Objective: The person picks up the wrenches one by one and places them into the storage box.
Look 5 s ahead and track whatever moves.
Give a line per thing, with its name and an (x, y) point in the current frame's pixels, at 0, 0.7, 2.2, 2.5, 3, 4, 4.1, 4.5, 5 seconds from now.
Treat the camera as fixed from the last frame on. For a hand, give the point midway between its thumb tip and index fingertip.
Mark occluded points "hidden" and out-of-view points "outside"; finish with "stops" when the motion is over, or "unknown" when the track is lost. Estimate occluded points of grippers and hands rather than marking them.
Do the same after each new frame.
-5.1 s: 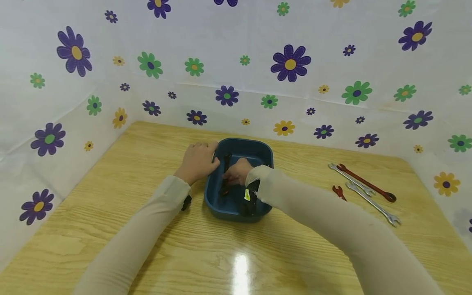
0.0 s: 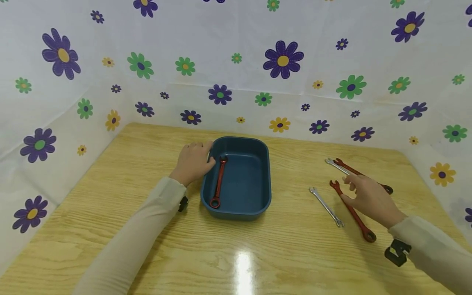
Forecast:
right hand: (328, 188) (334, 202) (335, 206) (335, 206) (338, 210) stops

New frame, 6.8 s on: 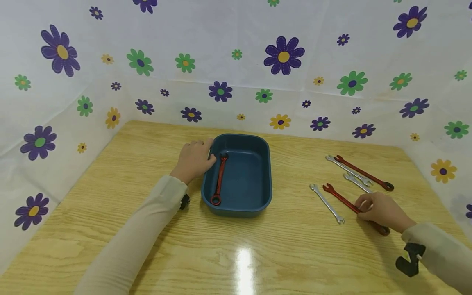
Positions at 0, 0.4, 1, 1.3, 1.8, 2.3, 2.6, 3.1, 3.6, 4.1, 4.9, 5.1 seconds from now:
red combination wrench: (355, 209) (355, 210) (355, 208) (355, 205) (355, 205) (354, 195) (350, 184) (333, 167) (310, 145) (278, 148) (250, 159) (248, 161)
right hand: (342, 209) (341, 209) (341, 208) (341, 207) (341, 206) (339, 196) (336, 186) (321, 171) (298, 150) (269, 152) (242, 162) (239, 163)

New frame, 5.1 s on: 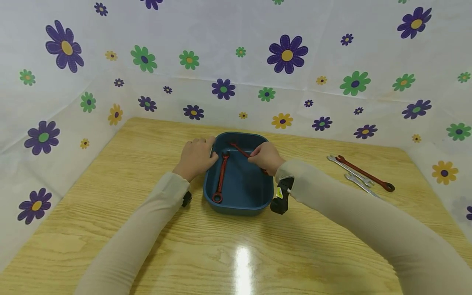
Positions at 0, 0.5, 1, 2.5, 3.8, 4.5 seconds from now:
red combination wrench: (251, 158) (248, 163) (243, 168) (228, 177) stops
right hand: (241, 160) (240, 162) (232, 163) (217, 178) (219, 174) (223, 161)

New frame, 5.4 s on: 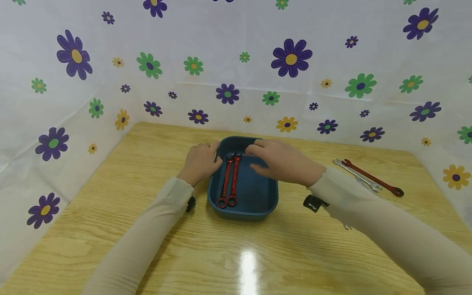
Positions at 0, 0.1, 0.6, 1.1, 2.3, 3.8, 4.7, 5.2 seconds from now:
right hand: (241, 161) (247, 159) (293, 154) (335, 159) (370, 188) (372, 199) (363, 199) (362, 198)

